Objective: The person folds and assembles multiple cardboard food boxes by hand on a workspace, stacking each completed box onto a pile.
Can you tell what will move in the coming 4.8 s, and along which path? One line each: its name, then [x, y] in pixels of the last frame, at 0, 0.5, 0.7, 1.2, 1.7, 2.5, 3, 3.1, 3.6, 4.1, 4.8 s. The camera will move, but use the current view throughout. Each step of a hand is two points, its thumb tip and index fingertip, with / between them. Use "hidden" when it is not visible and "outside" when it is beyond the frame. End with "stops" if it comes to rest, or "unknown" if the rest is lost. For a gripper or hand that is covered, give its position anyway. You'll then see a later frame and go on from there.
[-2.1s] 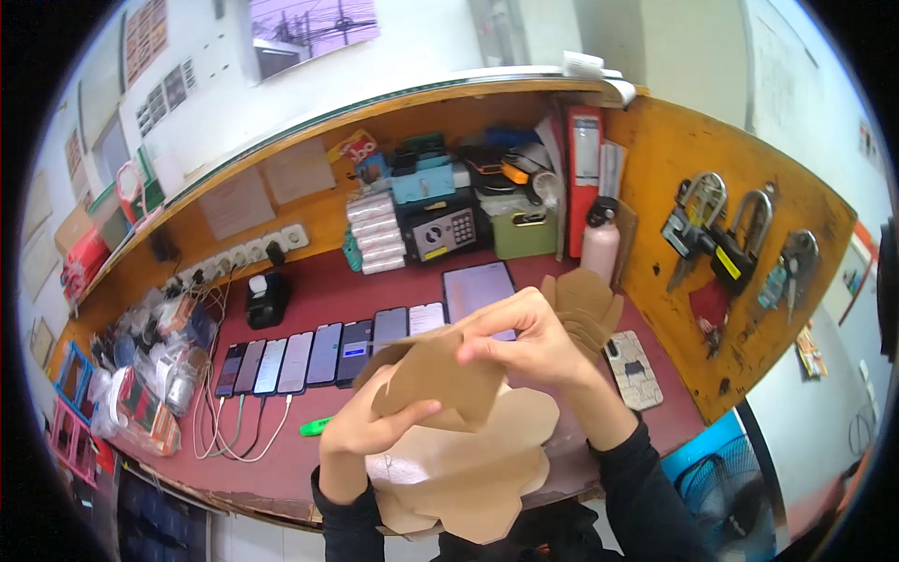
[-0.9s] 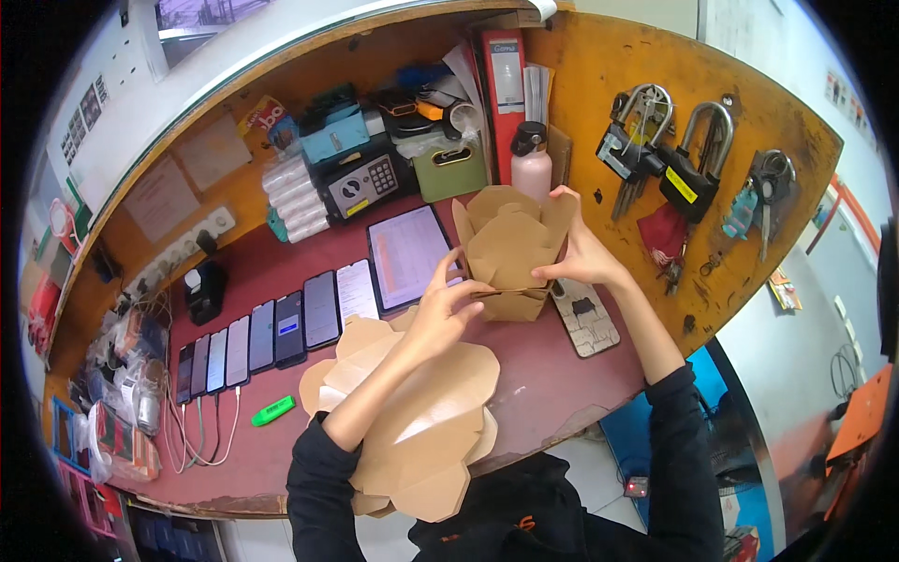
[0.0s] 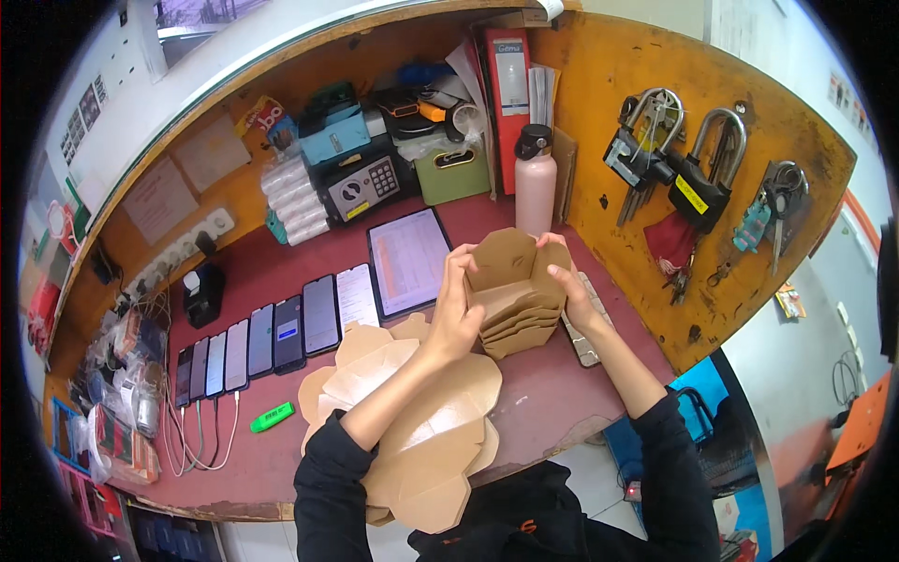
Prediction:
brown cardboard food box: [511, 278] [507, 245] stops
brown cardboard food box: [424, 424] [402, 418] [403, 419] [406, 394] [363, 288] [366, 311] [357, 304] [361, 300] [377, 320] [421, 226] [386, 259]
stack of nested cardboard boxes: [520, 329] [437, 304] stops
left hand: [482, 300]/[479, 261] [473, 455]/[453, 395] [467, 479]/[453, 444] [345, 444]/[350, 421] [289, 385]/[304, 372] [294, 300]/[316, 263] [277, 299]/[301, 262] [280, 300]/[299, 263] [303, 299]/[322, 271] [356, 319]/[352, 285] [215, 305]/[289, 300]
right hand: [551, 267]/[543, 244] [552, 251]/[560, 221] [541, 291]/[553, 251] [442, 356]/[426, 352] [319, 382]/[287, 300] [371, 263]/[339, 256] [381, 242]/[332, 220] [372, 225]/[329, 204] [359, 254]/[350, 258] [416, 183]/[413, 143] [400, 264]/[375, 285]

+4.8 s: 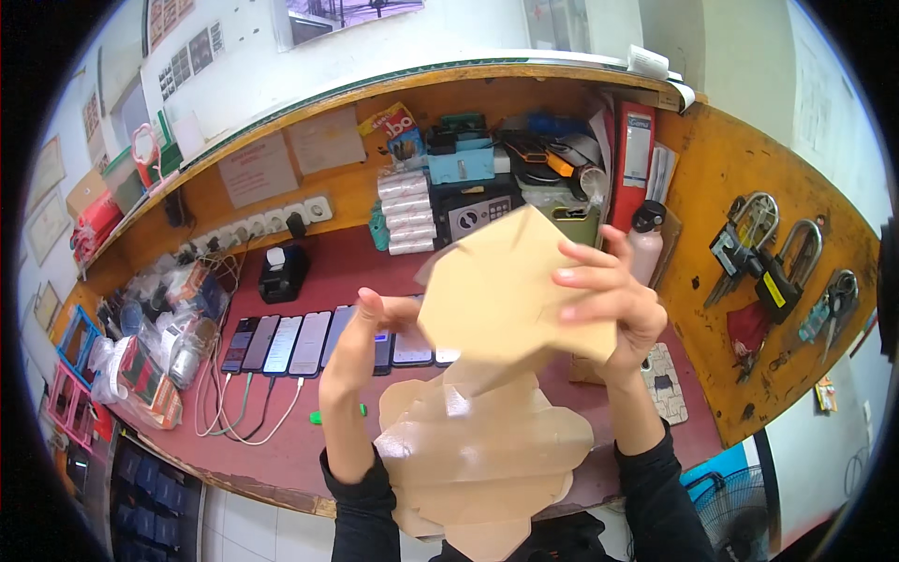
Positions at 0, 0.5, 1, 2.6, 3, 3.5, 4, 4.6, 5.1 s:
brown cardboard food box: [506, 295] [471, 324] [466, 322] [466, 309] [456, 311] [499, 365] [483, 336] [490, 337] [519, 390]
left hand: [362, 296]/[424, 311] [456, 315]/[455, 279] [444, 311]/[463, 281] [475, 315]/[475, 286] [475, 324]/[479, 287] [492, 371]/[493, 345] [480, 375]/[488, 308] [496, 381]/[495, 300] [509, 429]/[546, 369]
right hand: [568, 305]/[547, 319] [521, 330]/[543, 331] [530, 305]/[517, 261] [524, 335]/[539, 319] [513, 321]/[502, 242] [503, 322]/[503, 313] [537, 315]/[523, 306] [554, 323]/[528, 279] [555, 417]/[493, 306]

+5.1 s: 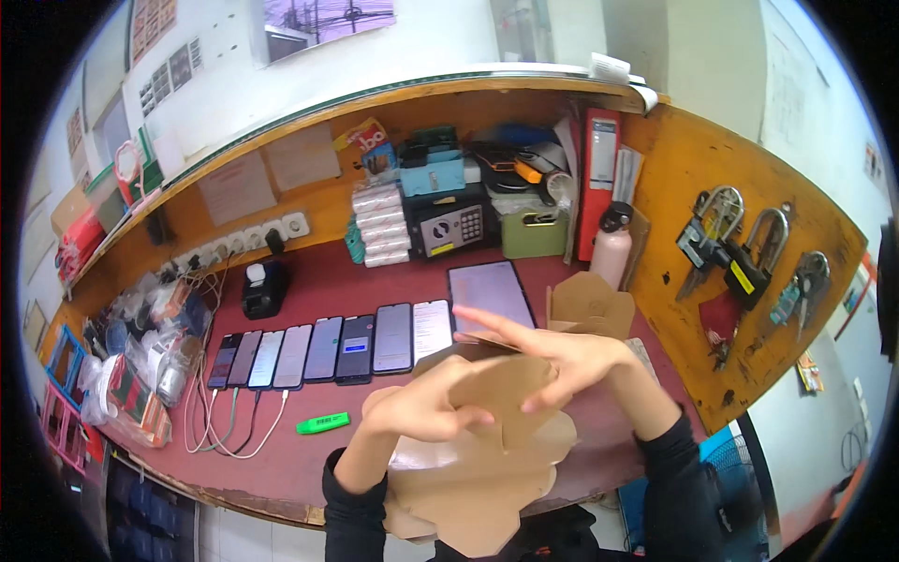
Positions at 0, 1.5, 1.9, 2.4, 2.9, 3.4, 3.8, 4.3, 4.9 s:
brown cardboard food box: [494, 386] [596, 305] [595, 302] [591, 305] [591, 313] [598, 310] stops
stack of nested cardboard boxes: [583, 332] [583, 332] [583, 332] [588, 353] [589, 354] [598, 353] [599, 347] [592, 353] [592, 356]
left hand: [488, 425]/[519, 367] [554, 314]/[541, 266] [566, 347]/[538, 290] [546, 354]/[546, 347] [538, 362]/[543, 347] [553, 342]/[562, 320] [555, 325]/[553, 319] [569, 326]/[581, 309] [555, 351]/[563, 309]
right hand: [530, 409]/[465, 309] [609, 331]/[631, 286] [598, 342]/[633, 293] [594, 331]/[625, 291] [595, 343]/[626, 310] [598, 343]/[620, 307] [633, 306]/[621, 292] [632, 305]/[626, 293] [624, 315]/[629, 296]

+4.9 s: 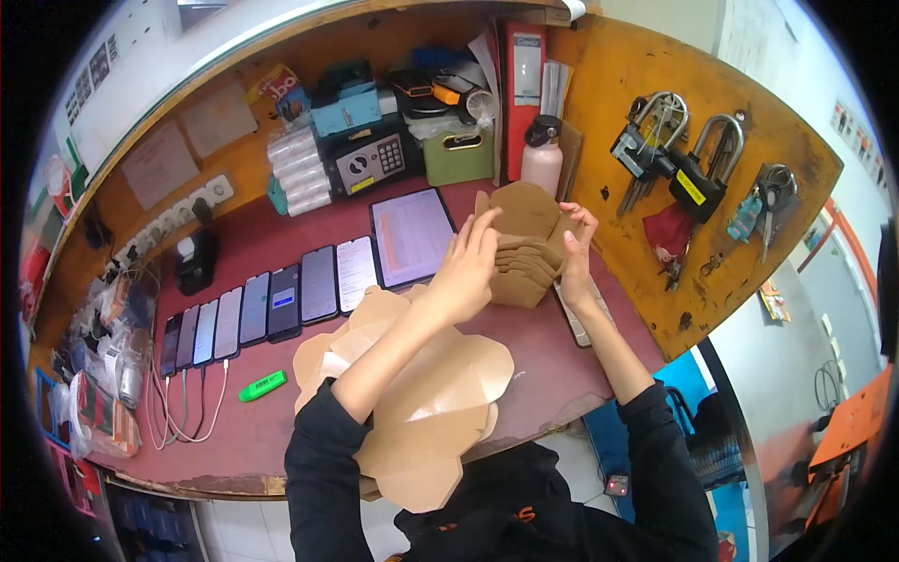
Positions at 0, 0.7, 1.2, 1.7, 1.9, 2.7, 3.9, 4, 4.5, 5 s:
brown cardboard food box: [419, 396] [396, 406] [399, 368] [388, 309] [384, 299] [352, 270] [359, 276] [357, 275] [398, 203] [357, 278]
stack of nested cardboard boxes: [523, 275] [479, 239] stops
left hand: [491, 275]/[495, 229] [441, 481]/[439, 460] [330, 382]/[333, 359] [327, 292]/[316, 253] [321, 265]/[319, 240] [318, 246]/[332, 214] [323, 258]/[334, 232] [324, 260]/[335, 233] [339, 281]/[345, 262] [278, 255]/[259, 247]
right hand: [565, 233]/[570, 213] [494, 437]/[479, 417] [408, 295]/[401, 247] [354, 267]/[355, 243] [361, 255]/[363, 243] [402, 230]/[370, 236] [380, 217]/[350, 215] [378, 218]/[350, 219] [429, 155]/[436, 136] [391, 229]/[375, 221]

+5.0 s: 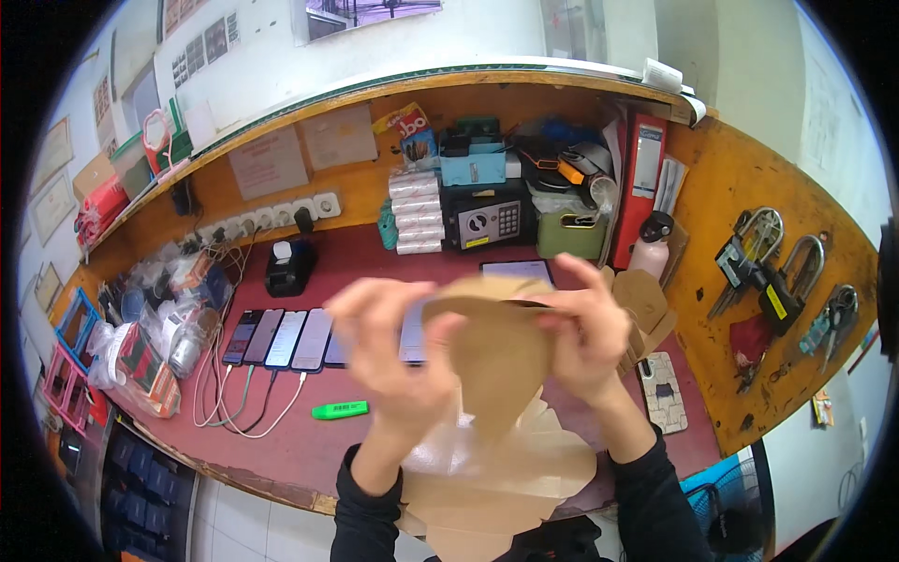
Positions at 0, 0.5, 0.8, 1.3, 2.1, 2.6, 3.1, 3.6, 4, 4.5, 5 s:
brown cardboard food box: [494, 344] [481, 322] [481, 328] [482, 325] [533, 343] [478, 328] [482, 319] [473, 319] [525, 364] [508, 362] [512, 322]
left hand: [436, 309]/[419, 297] [454, 315]/[472, 281] [470, 311]/[481, 287] [459, 314]/[477, 282] [476, 415]/[506, 352] [463, 305]/[468, 279] [479, 323]/[482, 286] [484, 331]/[492, 294] [500, 371]/[514, 321] [486, 356]/[474, 318] [466, 343]/[474, 286]
right hand: [545, 310]/[537, 301] [552, 325]/[542, 332] [538, 330]/[556, 335] [546, 317]/[534, 269] [578, 300]/[565, 302] [536, 320]/[547, 326] [552, 342]/[577, 338] [520, 344]/[513, 256] [521, 338]/[499, 302] [519, 327]/[506, 313] [574, 289]/[581, 274]

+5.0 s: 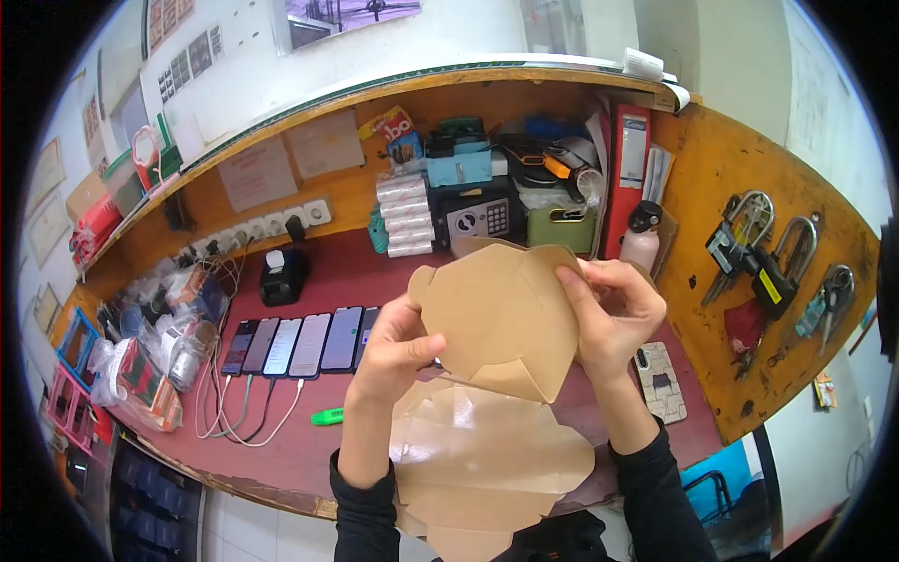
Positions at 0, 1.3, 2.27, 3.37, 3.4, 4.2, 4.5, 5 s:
brown cardboard food box: [496, 320] [472, 355] [626, 294] [626, 297] [624, 298] [619, 292] [617, 284] [611, 284]
stack of nested cardboard boxes: [614, 330] [614, 330] [614, 330] [614, 330] [614, 330] [616, 347] [609, 343] [598, 342]
left hand: [450, 343]/[457, 286] [482, 382]/[484, 313] [582, 343]/[588, 331] [578, 331]/[579, 264] [580, 331]/[578, 261] [576, 300]/[583, 270] [585, 291]/[582, 262] [510, 534]/[524, 495]
right hand: [557, 284]/[563, 268] [503, 346]/[469, 293] [627, 309]/[663, 254] [617, 326]/[661, 276] [616, 328]/[659, 278] [646, 286]/[639, 277] [639, 281]/[630, 276] [609, 375]/[619, 324]

